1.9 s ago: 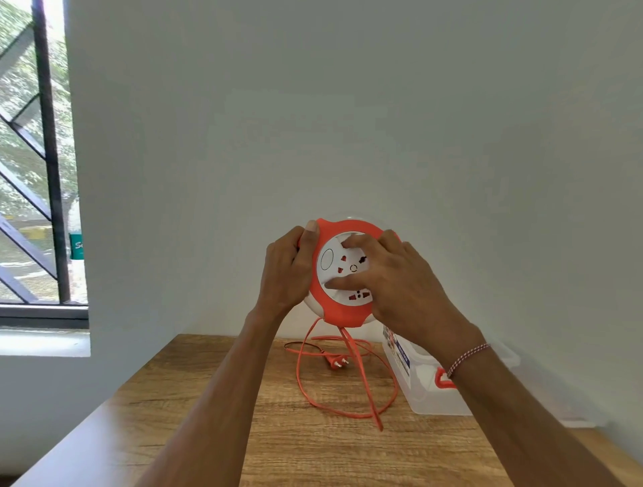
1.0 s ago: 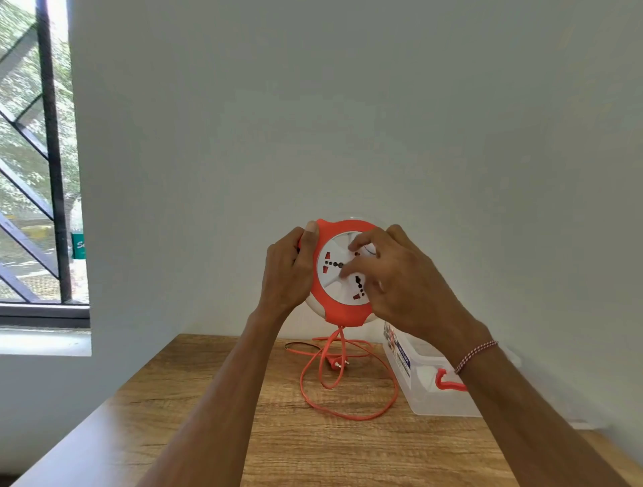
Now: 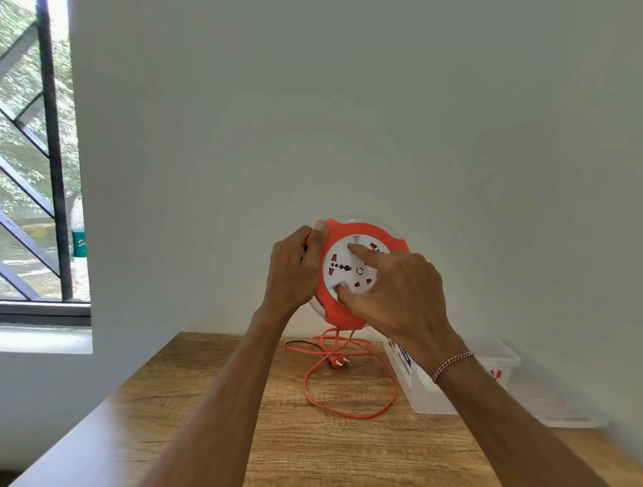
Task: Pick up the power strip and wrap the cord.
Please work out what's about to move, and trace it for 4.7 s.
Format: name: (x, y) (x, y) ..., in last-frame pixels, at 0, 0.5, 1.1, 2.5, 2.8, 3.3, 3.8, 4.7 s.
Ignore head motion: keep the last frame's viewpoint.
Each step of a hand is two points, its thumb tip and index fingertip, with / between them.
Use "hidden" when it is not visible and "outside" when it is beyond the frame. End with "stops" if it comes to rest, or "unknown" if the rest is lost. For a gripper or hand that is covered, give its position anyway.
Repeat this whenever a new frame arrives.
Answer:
orange and white power strip reel: (357, 272) (341, 252) (321, 242) (322, 242) (332, 254) (352, 269) stops
left hand: (319, 223)/(322, 251) (292, 213)/(302, 237) (268, 210)/(287, 232) (268, 209)/(288, 230) (283, 212)/(294, 241) (314, 218)/(321, 240) (316, 216)/(316, 248) (316, 217)/(320, 244)
right hand: (336, 284)/(357, 242) (345, 310)/(324, 301) (349, 310)/(361, 302) (335, 331)/(354, 323) (348, 300)/(362, 295) (363, 311)/(332, 276) (337, 286)/(348, 240) (350, 302)/(340, 257)

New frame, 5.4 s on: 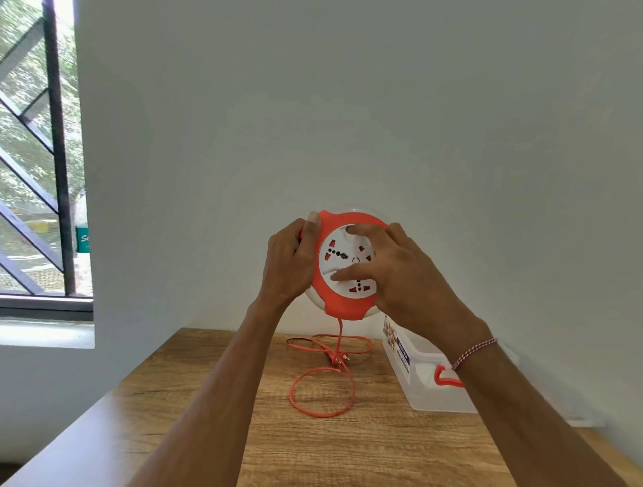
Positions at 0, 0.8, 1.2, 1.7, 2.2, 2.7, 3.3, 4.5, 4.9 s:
right hand: (360, 301)/(340, 270) (336, 271)/(359, 234) (368, 312)/(337, 270) (340, 281)/(354, 234) (360, 291)/(347, 266) (355, 312)/(342, 267) (337, 273)/(358, 233) (354, 262)/(362, 237) (362, 306)/(335, 266)

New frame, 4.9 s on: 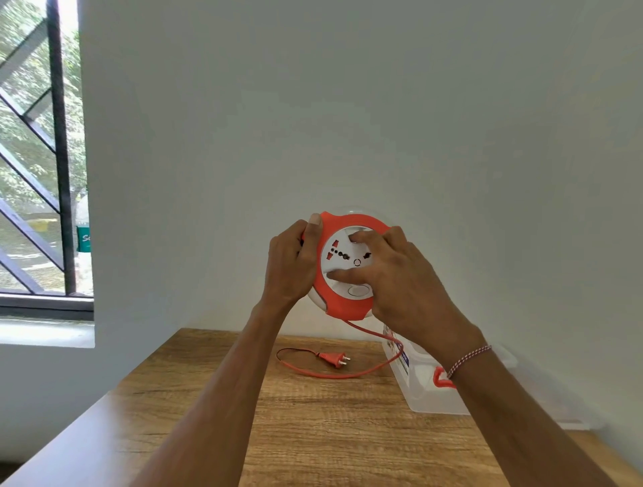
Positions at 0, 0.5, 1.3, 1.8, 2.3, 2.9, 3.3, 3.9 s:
right hand: (361, 307)/(336, 267) (335, 271)/(363, 228) (359, 285)/(347, 247) (346, 267)/(362, 236) (361, 307)/(341, 266) (351, 260)/(364, 233) (365, 312)/(341, 270) (341, 268)/(365, 234)

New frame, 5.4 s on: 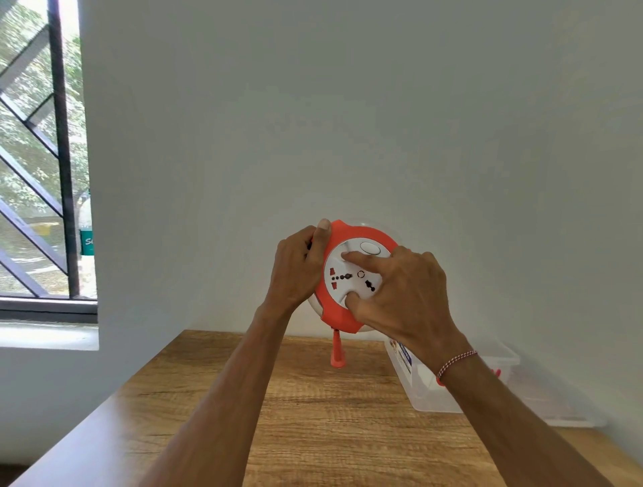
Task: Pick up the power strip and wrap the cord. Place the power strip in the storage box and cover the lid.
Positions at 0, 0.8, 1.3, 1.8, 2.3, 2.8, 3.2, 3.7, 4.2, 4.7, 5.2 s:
orange and white power strip reel: (358, 275) (374, 276) (463, 288) (500, 277) (430, 289) (384, 321) (362, 393) (359, 408) (364, 411) stops
clear storage box with red handles: (430, 384) (430, 384) (430, 384) (438, 367) (387, 411) (371, 415) stops
clear plastic lid: (552, 399) (552, 399) (552, 399) (552, 399) (552, 399) (552, 399) (552, 399) (552, 399) (552, 399) (547, 396) (550, 368)
left hand: (323, 221)/(326, 251) (320, 231)/(329, 263) (374, 252)/(394, 291) (397, 344)/(392, 347) (337, 342)/(352, 344) (315, 333)/(306, 345) (305, 333)/(300, 349) (308, 336)/(301, 350) (382, 333)/(354, 309) (513, 365)/(473, 316) (483, 370)/(450, 309)
right hand: (346, 293)/(352, 251) (408, 247)/(418, 251) (464, 269)/(464, 274) (508, 257)/(504, 266) (440, 263)/(430, 272) (391, 282)/(386, 289) (363, 354)/(364, 353) (360, 369)/(389, 376) (486, 384)/(494, 370) (497, 409)/(506, 393) (533, 379)/(512, 369)

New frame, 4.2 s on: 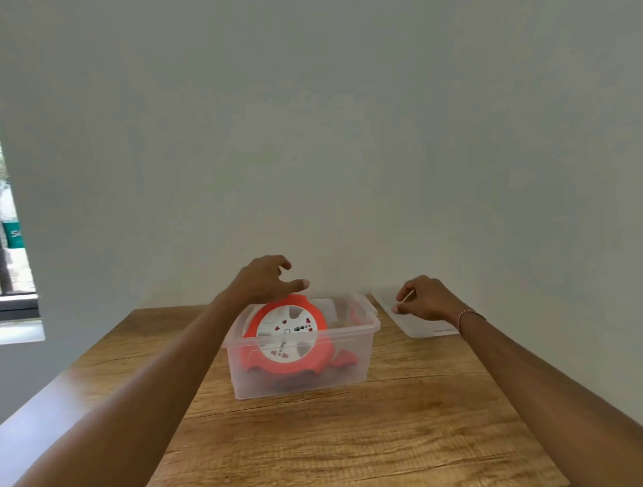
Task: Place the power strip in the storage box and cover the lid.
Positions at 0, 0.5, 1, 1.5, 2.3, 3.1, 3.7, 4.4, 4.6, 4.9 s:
clear plastic lid: (417, 317) (427, 306) (432, 286) (373, 207) (294, 260) (289, 319) (287, 327) stops
left hand: (308, 282)/(288, 268) (405, 294)/(383, 264) (386, 301)/(367, 260) (329, 212)/(298, 190) (231, 239)/(229, 258) (240, 295)/(218, 323) (237, 299)/(219, 328) (241, 301)/(224, 329) (251, 318)/(238, 324) (244, 320)/(244, 318)
right hand: (392, 312)/(399, 303) (401, 330)/(411, 320) (427, 305)/(415, 301) (397, 218)/(395, 214) (353, 237)/(363, 231) (357, 286)/(358, 298) (355, 287)/(359, 295) (345, 293)/(365, 300) (349, 308)/(358, 298) (350, 308)/(351, 295)

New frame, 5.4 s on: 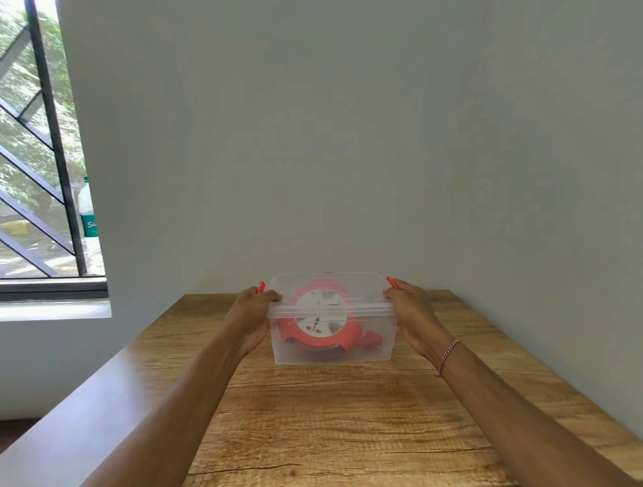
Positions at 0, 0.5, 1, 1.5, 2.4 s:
orange and white power strip reel: (320, 315) (320, 315) (343, 306) (402, 286) (422, 278)
clear storage box with red handles: (333, 332) (332, 332) (354, 324) (412, 298) (432, 289)
clear plastic lid: (331, 293) (331, 293) (352, 288) (410, 270) (426, 262)
left hand: (281, 299)/(283, 294) (303, 297)/(274, 277) (334, 326)/(305, 274) (399, 297)/(367, 260) (417, 297)/(389, 252)
right hand: (386, 292)/(382, 280) (395, 282)/(395, 279) (378, 321)/(391, 287) (433, 297)/(450, 272) (453, 287)/(467, 263)

